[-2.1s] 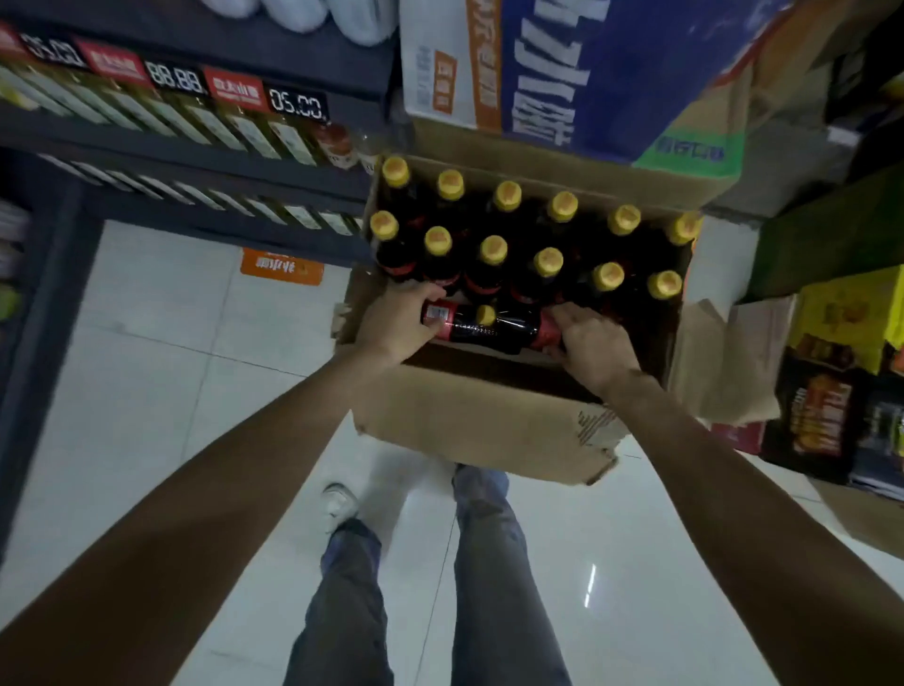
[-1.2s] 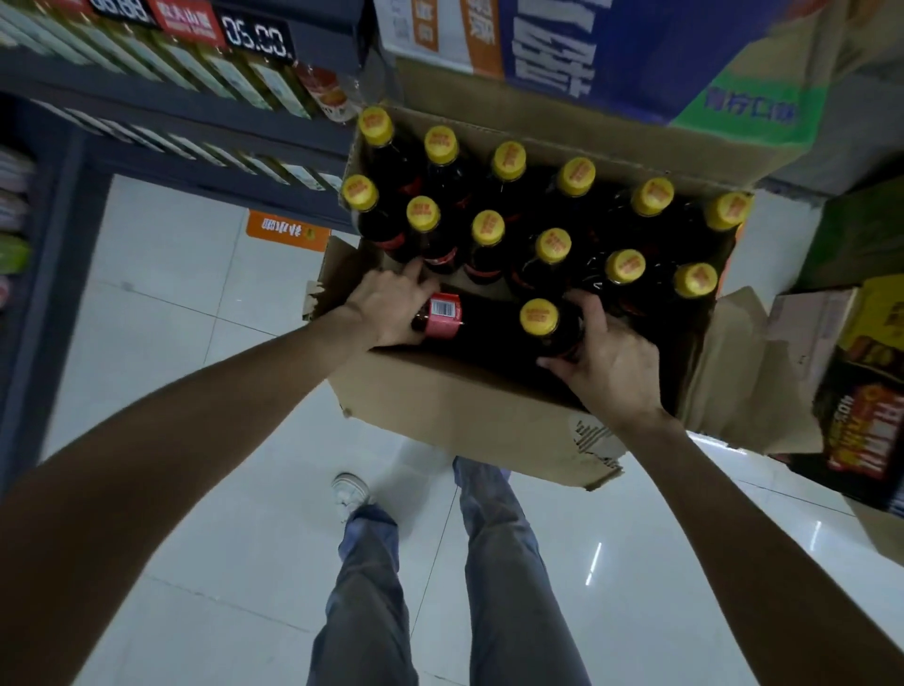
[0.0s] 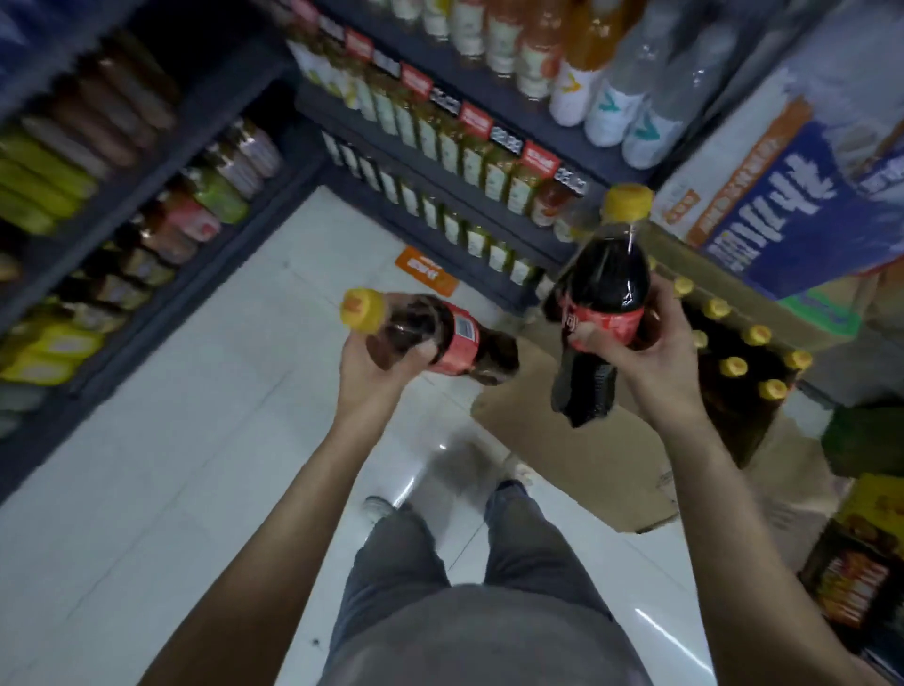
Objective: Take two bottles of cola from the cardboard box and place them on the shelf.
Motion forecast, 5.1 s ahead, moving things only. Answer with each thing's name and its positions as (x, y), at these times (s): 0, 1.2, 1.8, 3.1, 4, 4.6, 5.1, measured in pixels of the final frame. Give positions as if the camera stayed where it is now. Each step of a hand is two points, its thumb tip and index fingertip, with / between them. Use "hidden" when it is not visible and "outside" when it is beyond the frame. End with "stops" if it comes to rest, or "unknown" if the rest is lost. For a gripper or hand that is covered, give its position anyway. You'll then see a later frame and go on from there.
cola bottle with yellow cap: (441, 337) hidden outside hidden hidden hidden hidden
cola bottle with yellow cap: (603, 311) outside outside hidden hidden hidden hidden
right hand: (577, 329)/(617, 272) outside outside outside (571, 430)/(592, 411) (601, 324)/(617, 294) (616, 307)/(630, 280)

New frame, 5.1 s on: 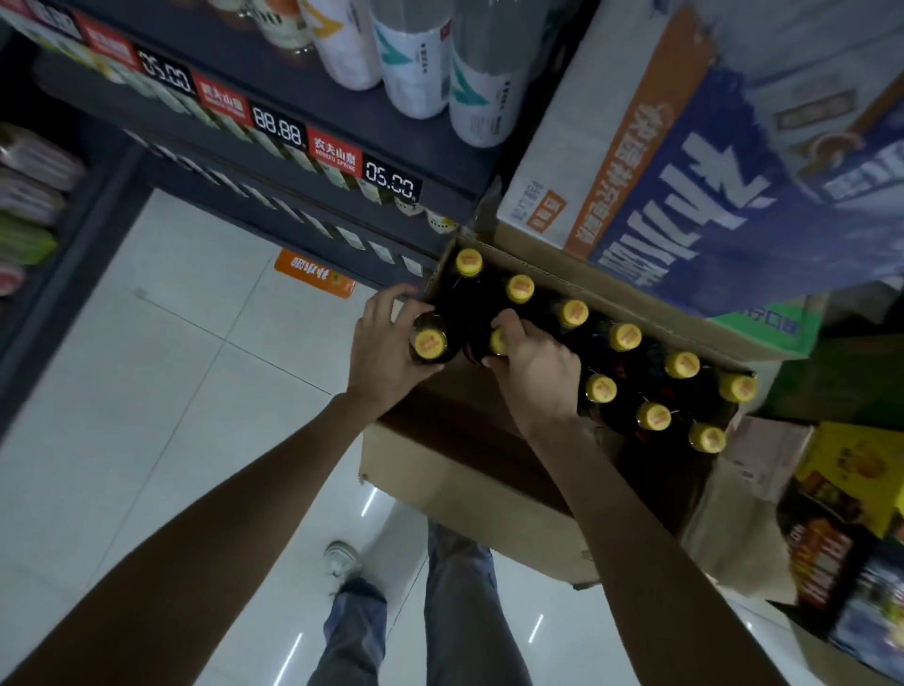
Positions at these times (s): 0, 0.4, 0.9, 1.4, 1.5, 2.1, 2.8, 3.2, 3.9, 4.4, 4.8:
cola bottle with yellow cap: (432, 341) (32, 527) hidden hidden hidden hidden hidden hidden hidden hidden hidden
cola bottle with yellow cap: (487, 344) (302, 493) outside hidden hidden hidden hidden hidden hidden hidden hidden
left hand: (440, 366)/(425, 309) (175, 517)/(105, 413) unknown
right hand: (490, 363)/(502, 323) (344, 419)/(400, 357) outside unknown

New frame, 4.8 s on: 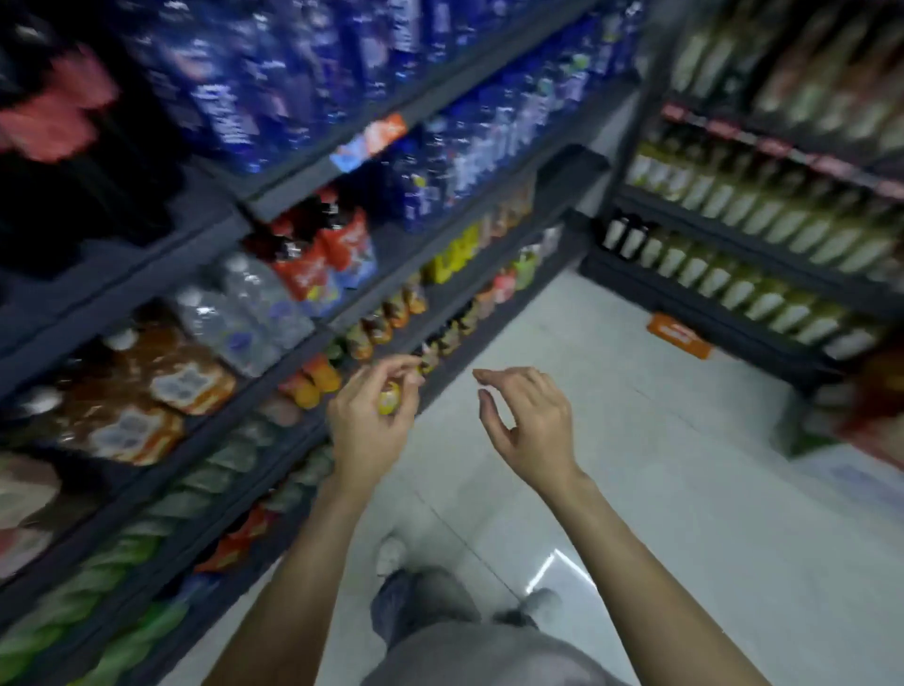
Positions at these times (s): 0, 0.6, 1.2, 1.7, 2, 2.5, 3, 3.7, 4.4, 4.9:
cola bottle with yellow cap: hidden outside outside outside outside outside outside (210, 594) outside outside
left hand: (408, 367)/(414, 361) (899, 404)/outside outside outside outside outside outside outside outside outside
right hand: (489, 385)/(481, 373) outside outside outside outside outside outside (186, 601)/(147, 545) outside outside

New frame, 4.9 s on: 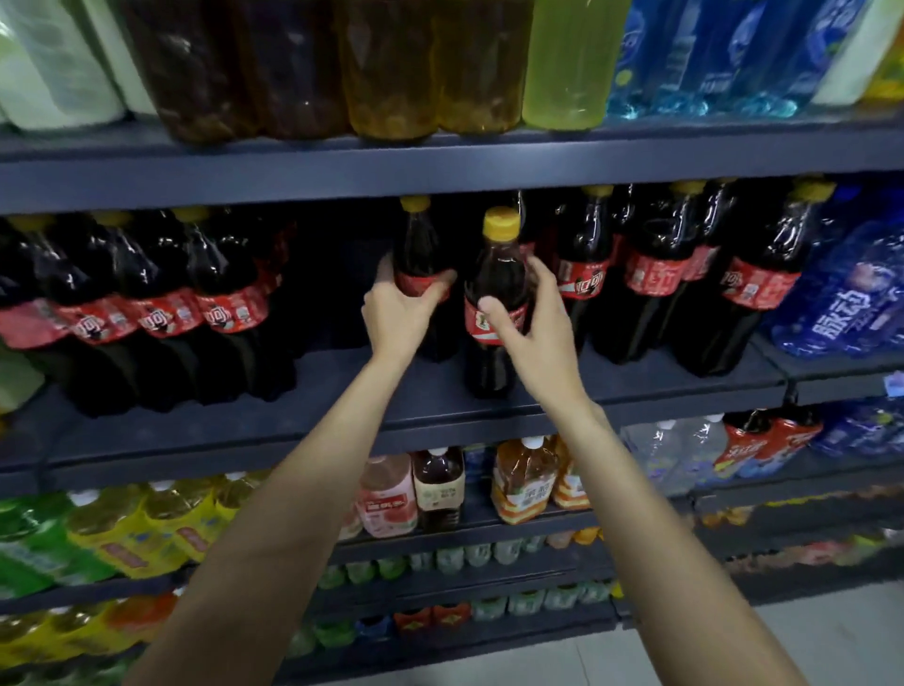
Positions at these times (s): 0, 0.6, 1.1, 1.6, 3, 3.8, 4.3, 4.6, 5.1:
cola bottle with yellow cap: (422, 280) (462, 229) (457, 233) (456, 238) hidden hidden hidden hidden hidden
cola bottle with yellow cap: (494, 307) (520, 285) stops
left hand: (451, 271)/(407, 253) (482, 222)/(445, 205) (468, 279)/(434, 227) (442, 330)/(437, 299) outside unknown
right hand: (478, 299)/(523, 256) (494, 326)/(551, 284) (493, 323)/(553, 281) (520, 347)/(558, 302) unknown

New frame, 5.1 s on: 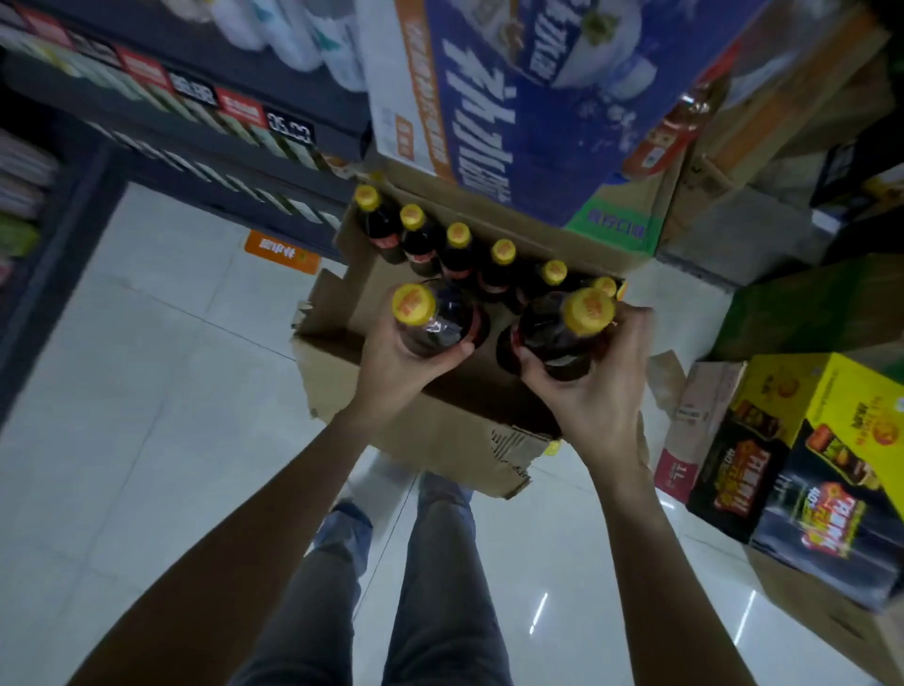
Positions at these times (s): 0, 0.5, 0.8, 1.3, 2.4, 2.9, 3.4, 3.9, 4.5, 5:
cola bottle with yellow cap: (438, 317) outside hidden hidden hidden hidden hidden hidden hidden hidden
cola bottle with yellow cap: (557, 331) outside outside hidden hidden hidden hidden hidden hidden hidden
left hand: (467, 346)/(435, 299) outside outside unknown
right hand: (524, 350)/(588, 308) outside outside unknown

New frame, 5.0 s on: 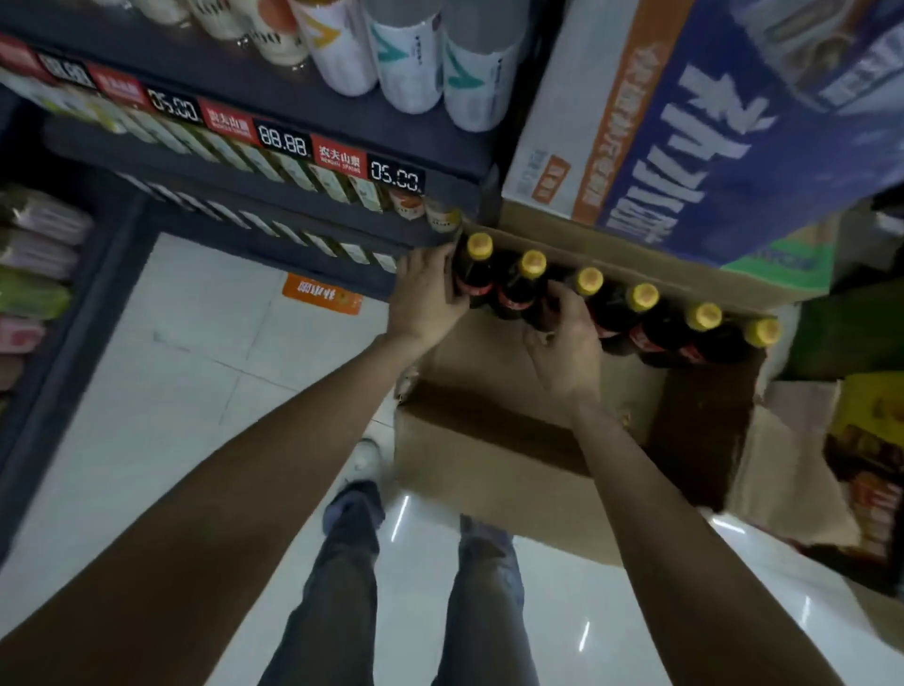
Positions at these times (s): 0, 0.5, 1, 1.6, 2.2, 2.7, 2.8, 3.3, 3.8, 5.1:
cola bottle with yellow cap: (473, 273) (481, 271) (50, 663) hidden hidden hidden hidden hidden hidden hidden
cola bottle with yellow cap: (520, 287) (520, 289) (419, 485) outside hidden hidden hidden hidden hidden hidden
left hand: (464, 297)/(449, 249) (488, 296)/(460, 241) (296, 531)/(182, 445) unknown
right hand: (530, 330)/(549, 285) (501, 298)/(544, 263) (392, 513)/(400, 424) outside unknown

